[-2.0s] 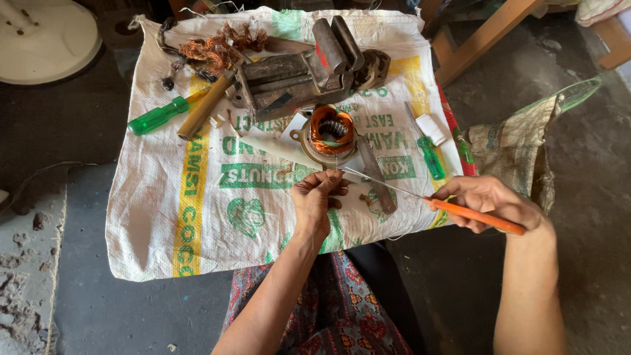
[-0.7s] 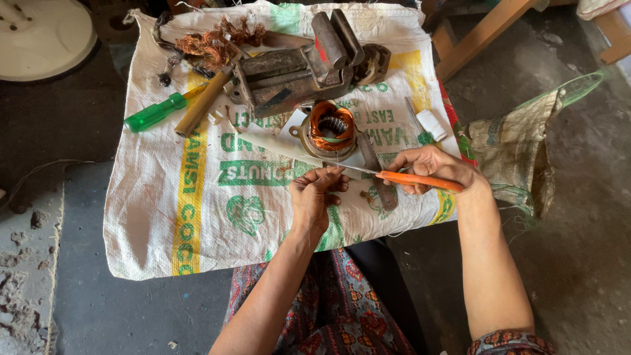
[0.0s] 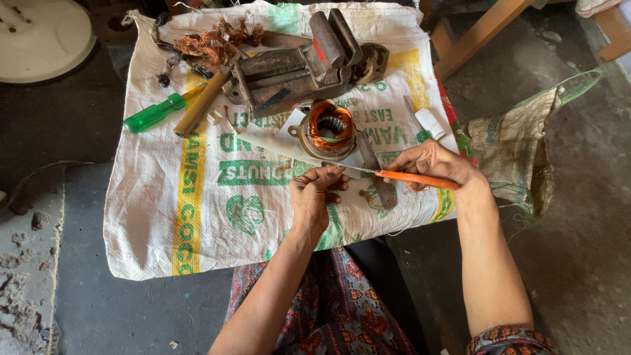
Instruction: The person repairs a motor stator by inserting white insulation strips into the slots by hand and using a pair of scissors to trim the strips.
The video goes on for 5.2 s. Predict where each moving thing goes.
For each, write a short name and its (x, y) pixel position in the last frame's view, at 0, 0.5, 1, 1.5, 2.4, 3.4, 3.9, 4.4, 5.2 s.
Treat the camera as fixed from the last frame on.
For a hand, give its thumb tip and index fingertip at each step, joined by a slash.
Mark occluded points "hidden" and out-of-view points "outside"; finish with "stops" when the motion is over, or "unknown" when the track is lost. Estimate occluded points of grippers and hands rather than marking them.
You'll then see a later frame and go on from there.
orange-handled scissors: (383, 174) (442, 156) (401, 152) (407, 142) stops
left hand: (337, 171)/(339, 171) (351, 196)/(356, 194) (395, 170)/(387, 160) (342, 165)/(334, 161) (348, 163)/(338, 156) (343, 158)/(333, 153) (336, 171)/(343, 149) (328, 177)/(334, 142) (325, 176)/(333, 140)
right hand: (419, 176)/(393, 170) (474, 176)/(448, 152) (405, 162)/(404, 146) (357, 156)/(352, 143) (350, 158)/(343, 144) (347, 154)/(345, 147) (351, 151)/(347, 146) (348, 149)/(347, 145) (346, 147)/(344, 142)

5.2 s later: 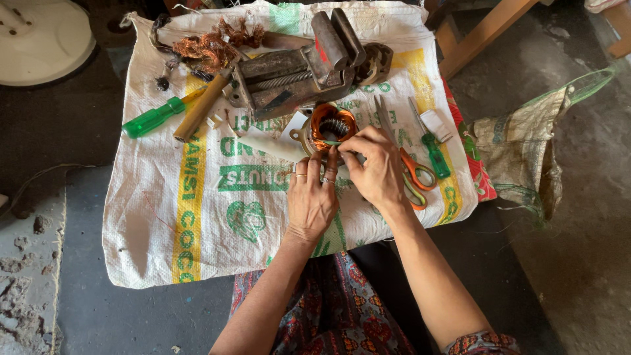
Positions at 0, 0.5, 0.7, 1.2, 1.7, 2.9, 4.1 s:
left hand: (323, 182)/(331, 146) (325, 183)/(334, 144) (324, 182)/(335, 144) (327, 182)/(334, 145) (324, 177)/(326, 149) (319, 168)/(299, 139) (337, 183)/(296, 146)

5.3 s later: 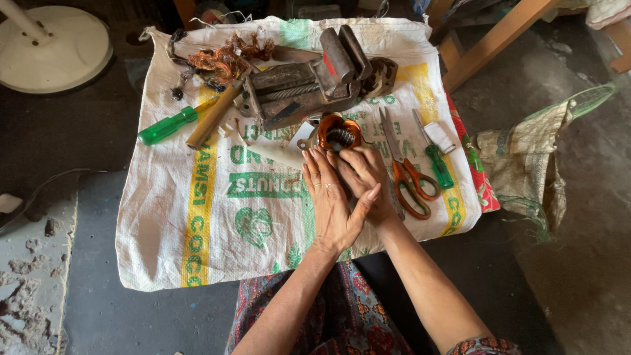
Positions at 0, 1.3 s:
left hand: (378, 192)/(316, 152) (364, 192)/(311, 150)
right hand: (336, 177)/(333, 152) (350, 160)/(362, 143)

